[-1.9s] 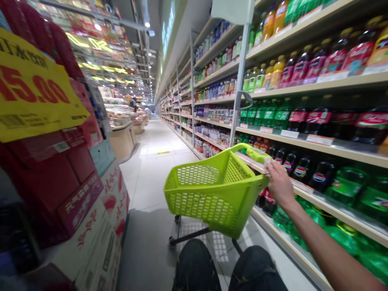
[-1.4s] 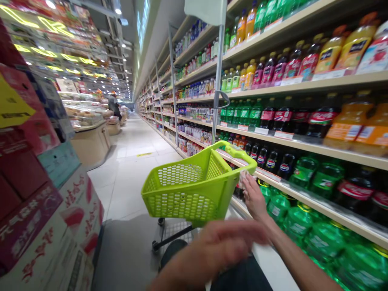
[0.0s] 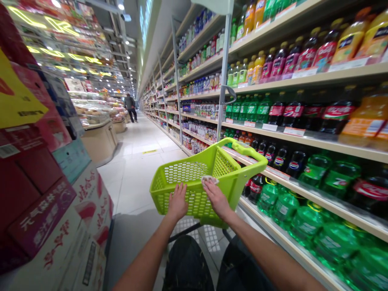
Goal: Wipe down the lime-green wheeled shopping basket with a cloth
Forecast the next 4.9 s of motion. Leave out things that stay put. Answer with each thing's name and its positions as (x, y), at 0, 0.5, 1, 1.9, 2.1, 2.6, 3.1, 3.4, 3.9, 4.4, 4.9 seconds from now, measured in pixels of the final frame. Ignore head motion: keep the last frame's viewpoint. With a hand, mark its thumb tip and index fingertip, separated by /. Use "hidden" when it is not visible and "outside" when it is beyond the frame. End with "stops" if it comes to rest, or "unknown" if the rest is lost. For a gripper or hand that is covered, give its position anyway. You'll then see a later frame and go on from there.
lime-green wheeled shopping basket: (201, 187) (203, 187) (204, 189) (206, 189) (205, 188) (203, 188) (202, 185) (202, 185) (204, 181) (203, 177) (203, 177)
small white cloth: (209, 180) (195, 197) (184, 203) (161, 196) (169, 188) (210, 180) (221, 171) (188, 177) (205, 181) (210, 178) (199, 181)
left hand: (183, 204)/(186, 186) (172, 204)/(177, 186) (157, 205)/(163, 188) (154, 201)/(155, 183) (157, 203)/(163, 187) (178, 200)/(184, 187) (223, 179)/(216, 165) (190, 181)/(190, 171) (200, 182)/(203, 175) (207, 180)/(210, 171) (197, 184)/(200, 174)
right hand: (210, 198)/(202, 191) (194, 206)/(187, 201) (183, 211)/(175, 205) (164, 207)/(159, 202) (171, 193)/(167, 187) (205, 185)/(200, 181) (226, 167)/(220, 163) (211, 173)/(208, 167) (218, 167)/(216, 162) (214, 170)/(213, 166) (215, 169)/(214, 164)

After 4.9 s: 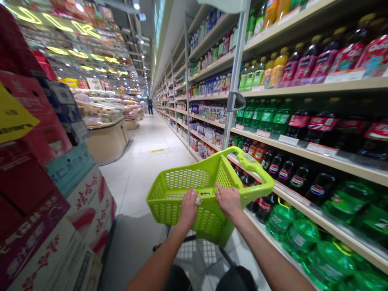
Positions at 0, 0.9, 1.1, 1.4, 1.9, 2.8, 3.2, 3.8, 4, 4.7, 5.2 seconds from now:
lime-green wheeled shopping basket: (202, 197) (203, 195) (205, 195) (206, 193) (210, 192) (204, 193) (204, 192) (202, 192) (202, 191) (210, 188) (211, 183)
small white cloth: (198, 200) (193, 198) (182, 198) (183, 194) (189, 193) (200, 191) (197, 190) (213, 189) (202, 188) (174, 193) (177, 197)
left hand: (195, 205)/(199, 193) (188, 203)/(195, 192) (179, 204)/(186, 193) (179, 203)/(185, 194) (183, 204)/(189, 196) (195, 201)/(201, 192) (196, 200)/(202, 191) (208, 199)/(213, 191) (198, 199)/(203, 191) (174, 204)/(179, 195) (173, 205)/(178, 198)
right hand: (216, 191)/(216, 184) (221, 193)/(219, 187) (220, 193)/(218, 189) (225, 192)/(223, 189) (227, 191)/(226, 187) (220, 196)/(219, 187) (235, 192)/(234, 182) (223, 195)/(221, 187) (224, 196)/(221, 188) (218, 195)/(216, 186) (214, 199)/(211, 187)

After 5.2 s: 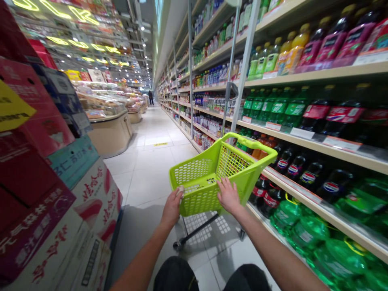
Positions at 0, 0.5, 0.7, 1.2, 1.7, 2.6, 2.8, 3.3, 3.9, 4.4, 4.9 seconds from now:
small white cloth: (181, 191) (201, 204) (212, 205) (213, 199) (205, 196) (222, 201) (198, 194) (213, 200) (216, 204) (212, 207) (222, 202)
left hand: (177, 199)/(182, 192) (199, 211)/(205, 202) (206, 215)/(212, 206) (210, 209)/(214, 201) (201, 206)/(205, 198) (218, 210)/(222, 202) (197, 204)/(201, 196) (206, 204)/(211, 199) (210, 208)/(216, 197) (212, 205)/(216, 206) (183, 209)/(190, 194)
right hand: (219, 193)/(216, 181) (222, 193)/(223, 182) (225, 194)/(226, 185) (230, 199)/(232, 190) (230, 199)/(232, 189) (229, 200)/(232, 190) (231, 200)/(233, 190) (233, 200)/(234, 190) (222, 206)/(219, 198) (210, 222)/(209, 209) (224, 207)/(218, 198)

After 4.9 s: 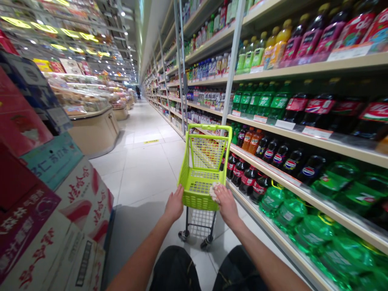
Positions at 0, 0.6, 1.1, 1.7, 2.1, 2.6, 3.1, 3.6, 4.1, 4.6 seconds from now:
lime-green wheeled shopping basket: (204, 171) (209, 170) (210, 167) (210, 169) (210, 171) stops
small white cloth: (215, 192) (204, 195) (203, 197) (207, 189) (234, 187) (241, 193) (219, 212) (223, 204) (228, 198) (237, 194)
left hand: (179, 201)/(184, 187) (203, 194)/(202, 191) (198, 194)/(201, 195) (187, 199)/(195, 187) (187, 200)/(196, 188) (192, 202)/(200, 189) (191, 201)/(198, 188) (196, 202)/(203, 191) (198, 205)/(206, 192) (198, 207)/(205, 192)
right hand: (218, 195)/(211, 188) (210, 190)/(206, 184) (205, 204)/(198, 193) (208, 194)/(203, 187) (228, 198)/(223, 188) (238, 199)/(233, 188) (216, 215)/(210, 207) (226, 213)/(219, 205) (232, 209)/(226, 199) (238, 208)/(233, 196)

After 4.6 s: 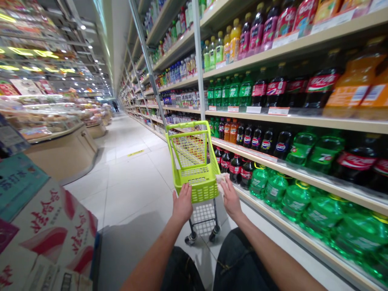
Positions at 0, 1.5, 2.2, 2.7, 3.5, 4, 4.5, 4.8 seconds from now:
small white cloth: (221, 181) (216, 175) (199, 180) (198, 183) (218, 173) (217, 173) (214, 177) (207, 181)
right hand: (225, 194)/(218, 183) (218, 185)/(210, 175) (203, 191)/(194, 184) (204, 193)/(195, 186) (220, 184)/(212, 175) (221, 185)/(212, 175) (220, 186)/(211, 177) (211, 192)/(201, 184)

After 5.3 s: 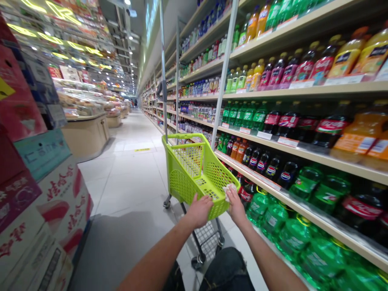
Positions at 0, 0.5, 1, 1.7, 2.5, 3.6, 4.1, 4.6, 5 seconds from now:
lime-green wheeled shopping basket: (198, 175) (193, 176) (188, 178) (183, 182) (188, 186) (182, 182) (182, 181) (188, 183) (183, 182)
small white cloth: (230, 191) (221, 193) (212, 185) (233, 188) (160, 169) (213, 184) (211, 184) (177, 170) (139, 131)
left hand: (206, 213)/(214, 205) (192, 191)/(201, 182) (179, 185)/(187, 173) (180, 193)/(187, 181) (148, 182)/(155, 171) (158, 182)/(164, 170) (160, 183)/(165, 169) (152, 180)/(157, 166) (133, 177)/(144, 162)
right hand: (231, 201)/(224, 191) (226, 204)/(219, 191) (218, 195)/(211, 184) (230, 196)/(224, 184) (164, 179)/(159, 169) (218, 197)/(210, 187) (217, 198)/(209, 187) (182, 179)/(173, 165) (144, 147)/(134, 142)

